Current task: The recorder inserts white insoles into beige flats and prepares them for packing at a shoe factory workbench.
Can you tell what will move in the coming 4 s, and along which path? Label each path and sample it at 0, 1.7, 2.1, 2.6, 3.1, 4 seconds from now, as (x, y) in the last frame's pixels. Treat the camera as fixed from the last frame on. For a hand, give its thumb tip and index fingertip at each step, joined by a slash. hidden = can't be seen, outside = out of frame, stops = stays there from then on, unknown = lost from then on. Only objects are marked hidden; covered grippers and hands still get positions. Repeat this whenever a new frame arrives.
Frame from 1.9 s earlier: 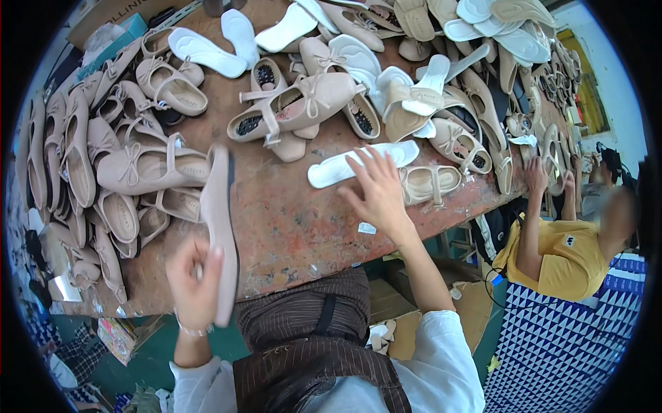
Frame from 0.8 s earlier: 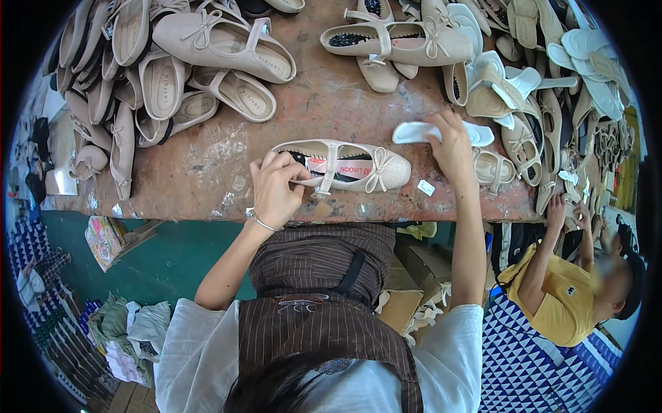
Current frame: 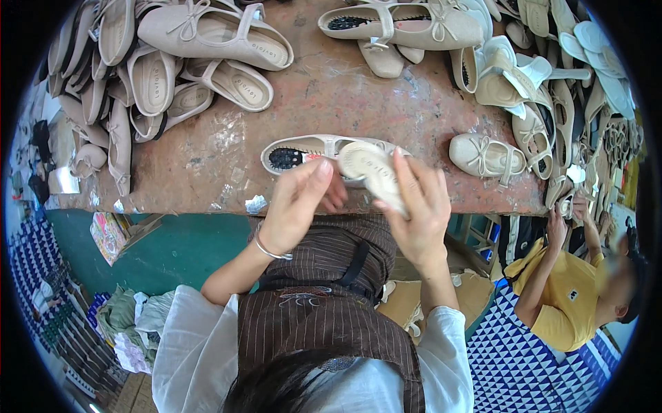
beige flat with bow and strap: (326, 157) (331, 160) (333, 161) (334, 164) (337, 167) (366, 146)
white and beige insole: (374, 173) (353, 164) (339, 162) (341, 168) (341, 170) (364, 173)
left hand: (331, 170)/(343, 178) (297, 186)/(276, 144) (297, 178)/(278, 146) (292, 157)/(279, 145) (277, 149)/(277, 147) (359, 223)/(365, 197)
right hand: (377, 201)/(396, 152) (332, 177)/(322, 168) (322, 170)/(309, 165) (320, 177)/(312, 169) (328, 192)/(317, 170) (358, 175)/(366, 148)

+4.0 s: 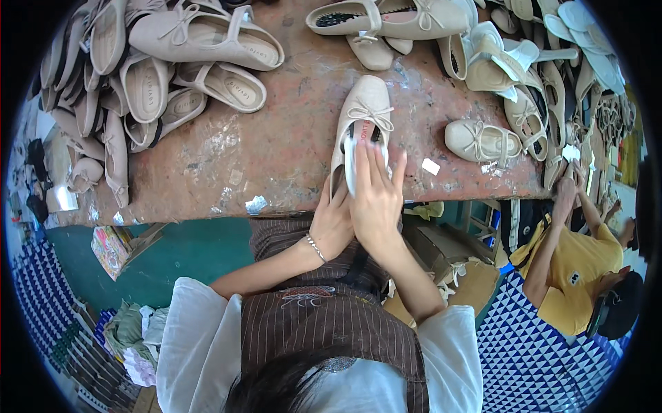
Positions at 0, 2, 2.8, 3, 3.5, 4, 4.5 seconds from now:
beige flat with bow and strap: (391, 18) (391, 18) (377, 51) (322, 157) (320, 164) (311, 162) (310, 165)
white and beige insole: (492, 64) (485, 61) (516, 130) (453, 140) (374, 172) (313, 166) (306, 167)
right hand: (356, 168)/(362, 140) (510, 73)/(504, 73) (550, 109)/(528, 81) (463, 112)/(440, 95) (354, 189)/(339, 173) (302, 179)/(291, 173) (296, 172)/(278, 167)

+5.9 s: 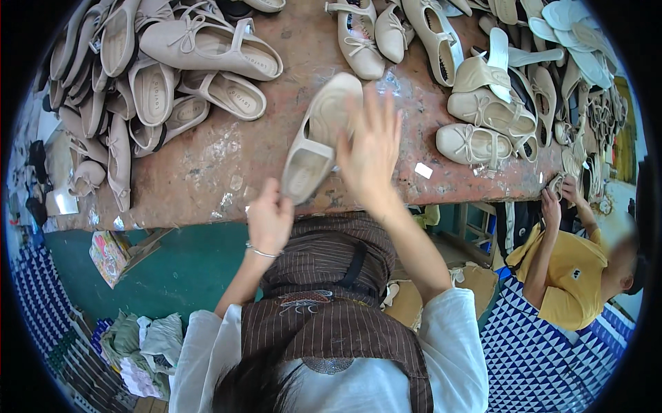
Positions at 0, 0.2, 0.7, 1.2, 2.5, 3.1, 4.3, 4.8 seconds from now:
beige flat with bow and strap: (319, 145) (325, 140) (332, 132) (334, 134) (324, 129) (320, 109) hidden hidden
white and beige insole: (474, 75) (474, 75) (474, 75) (474, 75) (474, 75) (474, 75) (478, 70) (354, 95)
white and beige insole: (499, 62) (499, 62) (499, 62) (499, 62) (499, 62) (499, 62) (486, 49) (322, 44)
beige flat with bow and strap: (491, 112) (491, 112) (491, 112) (491, 112) (491, 112) (485, 120) outside outside
left hand: (282, 194)/(282, 192) (324, 209)/(319, 206) (348, 209)/(347, 182) (347, 205)/(346, 179) (336, 200)/(336, 176) (334, 154)/(315, 113) unknown
right hand: (345, 131)/(361, 95) (326, 136)/(329, 106) (328, 143)/(325, 115) (323, 169)/(324, 138) (322, 135)/(322, 123) (482, 146)/(480, 137) (471, 62)/(472, 70) (348, 131)/(341, 105)

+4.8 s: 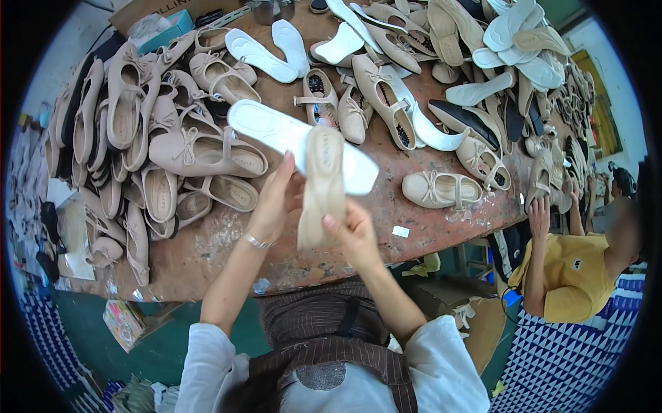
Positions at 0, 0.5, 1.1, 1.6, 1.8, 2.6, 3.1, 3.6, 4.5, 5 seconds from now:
beige flat with bow and strap: (384, 101) (384, 101) (356, 175) (305, 228) (306, 229) (299, 226) (303, 227) (309, 231) (337, 207) (337, 209)
white and beige insole: (323, 188) (421, 208) (438, 238) (423, 219) (364, 214) (312, 225) (308, 228) (311, 233) (333, 240) (330, 220)
white and beige insole: (295, 142) (289, 100) (292, 129) stops
left hand: (284, 152)/(310, 154) (295, 86)/(260, 65) (322, 177)/(326, 165) (267, 255)/(242, 240) (273, 246)/(249, 228) (283, 255)/(257, 228) (272, 236)/(260, 231) (260, 229)/(259, 230) (348, 272)/(351, 246) (346, 279)/(346, 254)
right hand: (323, 218)/(316, 195) (425, 225)/(412, 200) (443, 234)/(434, 207) (428, 216)/(424, 198) (384, 231)/(383, 193) (307, 236)/(297, 229) (302, 243)/(292, 238) (300, 253)/(288, 243) (341, 254)/(340, 245) (340, 235)/(330, 211)

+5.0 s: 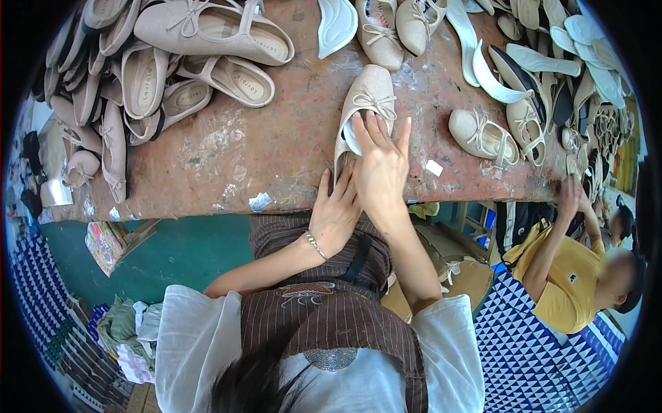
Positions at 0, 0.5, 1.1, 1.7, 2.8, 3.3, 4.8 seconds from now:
white and beige insole: (336, 25) (336, 25) (336, 25) (336, 25) (417, 166) (406, 152) (332, 147)
beige flat with bow and strap: (379, 29) (379, 29) (379, 29) (379, 29) (385, 27) (318, 153) (324, 144)
left hand: (359, 207)/(365, 179) (361, 209)/(363, 187) (355, 210)/(359, 190) (369, 189)/(364, 171) (351, 11)/(360, 12) (279, 176)/(260, 152) (266, 144)/(263, 141)
right hand: (366, 154)/(361, 123) (351, 141)/(354, 109) (352, 129)/(358, 108) (365, 141)/(360, 136) (417, 159)/(412, 136) (422, 176)/(423, 142) (311, 174)/(280, 154)

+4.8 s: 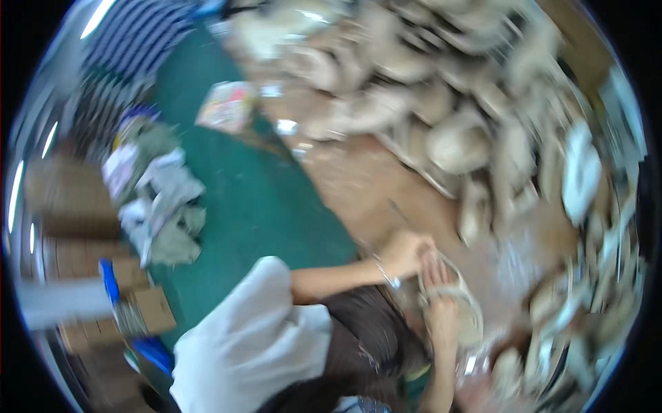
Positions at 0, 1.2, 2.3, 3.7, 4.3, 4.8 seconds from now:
beige flat with bow and strap: (450, 294) (472, 294) (474, 287) (488, 300) hidden outside
pair of beige flats: (516, 371) (516, 371) (516, 371) (483, 388) (605, 119) (487, 7)
left hand: (428, 253)/(428, 248) (417, 336)/(437, 323) (417, 334)/(434, 317) (444, 317)/(458, 307) (528, 61)/(519, 22) outside
right hand: (422, 297)/(426, 267) (449, 317)/(474, 302) (467, 285)/(472, 279) (483, 393)/(487, 399) unknown

